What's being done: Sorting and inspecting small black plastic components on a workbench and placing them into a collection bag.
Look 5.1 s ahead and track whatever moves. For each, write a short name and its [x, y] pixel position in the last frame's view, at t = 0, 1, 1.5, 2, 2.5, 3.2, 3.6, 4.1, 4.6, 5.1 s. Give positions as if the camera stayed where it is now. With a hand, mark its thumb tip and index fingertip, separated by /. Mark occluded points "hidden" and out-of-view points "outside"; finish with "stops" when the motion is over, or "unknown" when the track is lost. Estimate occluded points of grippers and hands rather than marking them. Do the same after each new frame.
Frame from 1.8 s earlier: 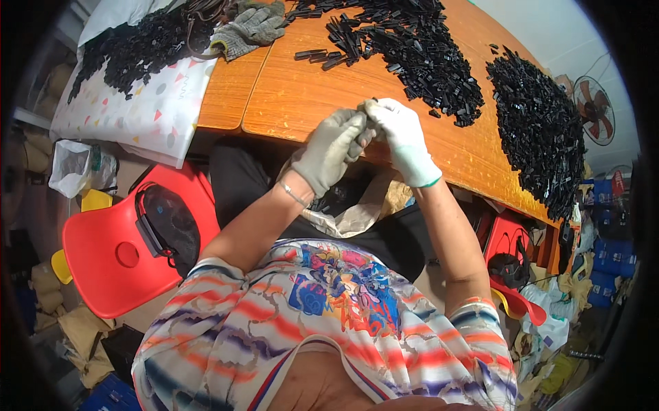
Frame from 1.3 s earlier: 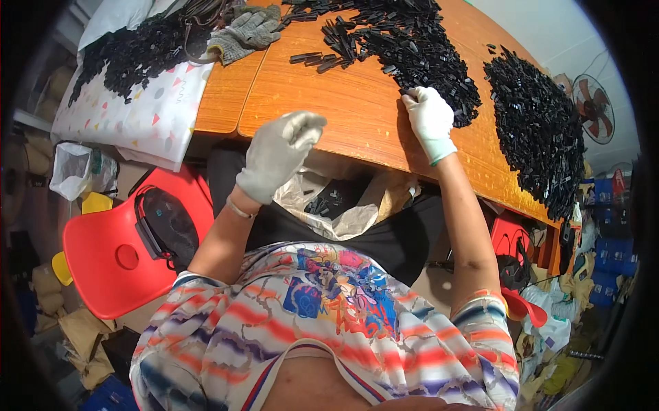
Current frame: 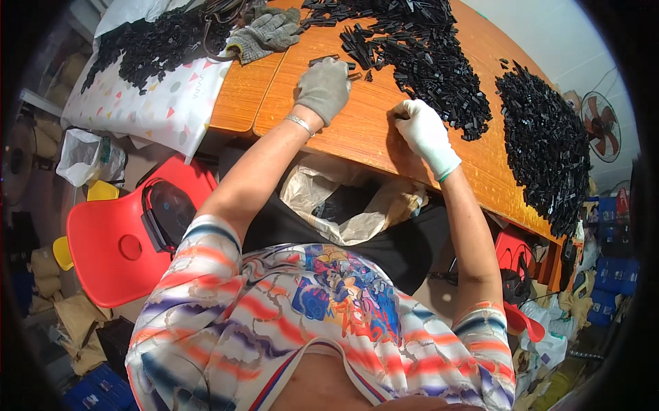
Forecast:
long black plastic clip piece: [350, 77] [368, 91] [365, 89] [365, 84] [364, 94] [371, 100] [372, 109] hidden hidden hidden
small black plastic piece: [369, 76] [369, 76] [369, 76] [369, 76] [369, 76] [369, 76] [369, 76] [369, 75] [381, 81] [365, 94]
small black plastic piece: [397, 115] [371, 91] [369, 80] [370, 77] [369, 91] [379, 90] [380, 97] hidden hidden hidden
left hand: [347, 80]/[338, 73] [360, 91]/[374, 93] [358, 89]/[370, 90] [359, 87]/[366, 94] [360, 91]/[365, 98] [365, 93]/[371, 97] [365, 103]/[373, 100] [333, 108]/[332, 89] [348, 71]/[340, 67] [350, 83]/[347, 70]
right hand: [399, 117]/[397, 112] [375, 93]/[372, 87] [380, 86]/[375, 75] [380, 82]/[376, 73] [367, 94]/[370, 87] [397, 84]/[388, 81] [378, 103]/[372, 112] [367, 78]/[377, 82] [377, 82]/[384, 88] [372, 93]/[367, 95]

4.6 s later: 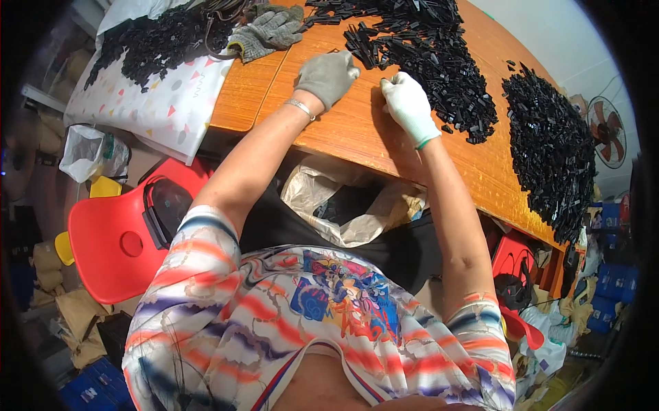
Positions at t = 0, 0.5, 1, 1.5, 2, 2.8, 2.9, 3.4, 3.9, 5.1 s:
long black plastic clip piece: [346, 69] [350, 73] [342, 84] [353, 82] [355, 87] [369, 89] [362, 92] [358, 117] hidden hidden
long black plastic clip piece: [323, 59] [323, 59] [323, 59] [323, 59] [323, 59] [323, 59] [323, 59] [323, 59] [323, 59] [358, 93]
small black plastic piece: [384, 81] [367, 94] [362, 71] [362, 72] [359, 83] [377, 81] [370, 83] hidden hidden hidden
left hand: [351, 70]/[343, 66] [352, 83]/[349, 69] [338, 76]/[352, 79] [351, 83]/[355, 96] [353, 89]/[358, 95] [363, 90]/[367, 97] [357, 93]/[362, 96] [354, 116]/[364, 111] [323, 80]/[315, 69] [353, 79]/[364, 82]
right hand: [380, 82]/[387, 88] [374, 93]/[369, 95] [368, 76]/[365, 68] [367, 76]/[365, 69] [362, 89]/[363, 83] [382, 82]/[377, 87] [383, 83]/[376, 89] [362, 113]/[359, 119] [413, 92]/[418, 94] [360, 88]/[363, 86]

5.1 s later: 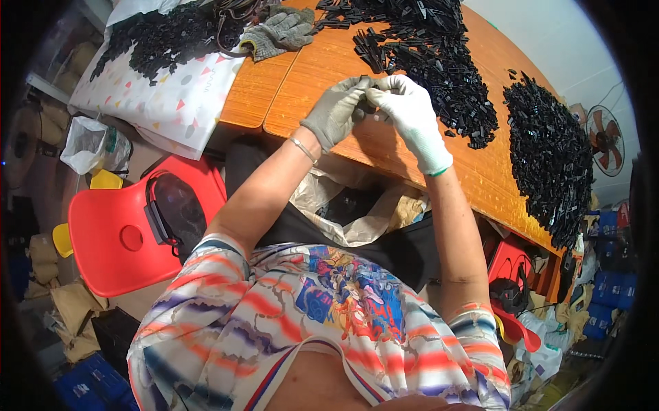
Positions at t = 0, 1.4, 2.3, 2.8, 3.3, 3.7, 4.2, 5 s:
long black plastic clip piece: [369, 95] [375, 92] [386, 97] [392, 133] hidden hidden hidden hidden
left hand: [363, 81]/[374, 85] [373, 92]/[376, 94] [380, 94]/[383, 100] [378, 126]/[382, 127] [361, 137]/[364, 135] [367, 68]/[374, 60] [363, 85]/[373, 84] [370, 91]/[366, 89]
right hand: [370, 90]/[373, 89] [380, 91]/[381, 86] [389, 100]/[390, 97] [412, 128]/[399, 122] [379, 164]/[381, 162] [393, 150]/[393, 154] [405, 92]/[408, 91] [401, 122]/[396, 124]

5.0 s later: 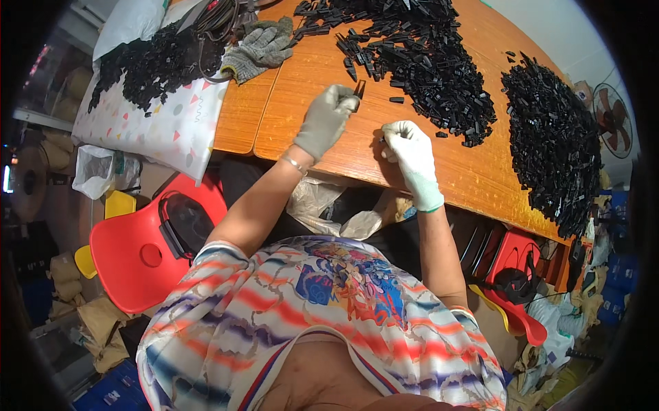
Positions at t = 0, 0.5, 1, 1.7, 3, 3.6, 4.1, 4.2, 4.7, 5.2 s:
long black plastic clip piece: [358, 94] [362, 114] [363, 117] [367, 120] [377, 115] [380, 134] hidden hidden hidden hidden
long black plastic clip piece: [350, 69] [350, 69] [350, 69] [350, 69] [350, 69] [350, 69] [350, 69] [350, 69] [353, 73] [353, 97]
small black plastic piece: [396, 100] [396, 100] [396, 100] [396, 100] [396, 100] [396, 100] [396, 100] [396, 100] [399, 103] [373, 97]
left hand: [356, 100]/[352, 97] [357, 117]/[370, 119] [359, 116]/[370, 122] [362, 120]/[368, 127] [367, 115]/[371, 118] [374, 136]/[375, 139] [341, 201]/[354, 184] [343, 179]/[355, 163] [347, 71]/[351, 67] [346, 91]/[363, 96]
right hand: [389, 130]/[385, 131] [372, 126]/[369, 120] [380, 116]/[381, 105] [374, 118]/[377, 113] [391, 112]/[380, 111] [389, 128]/[386, 134] [396, 129]/[393, 132] [402, 118]/[401, 113] [398, 108]/[400, 105] [380, 100]/[377, 96]

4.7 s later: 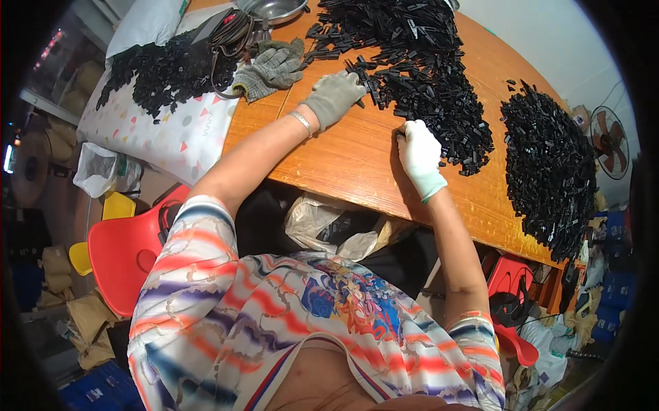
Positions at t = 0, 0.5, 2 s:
long black plastic clip piece: [358, 99] [358, 123] [366, 135]
small black plastic piece: [401, 130] [377, 124] [371, 135]
left hand: [353, 96]/[357, 92] [351, 117]/[367, 122] [366, 133]/[368, 144]
right hand: [399, 135]/[402, 131] [383, 127]/[381, 122] [370, 135]/[375, 135]

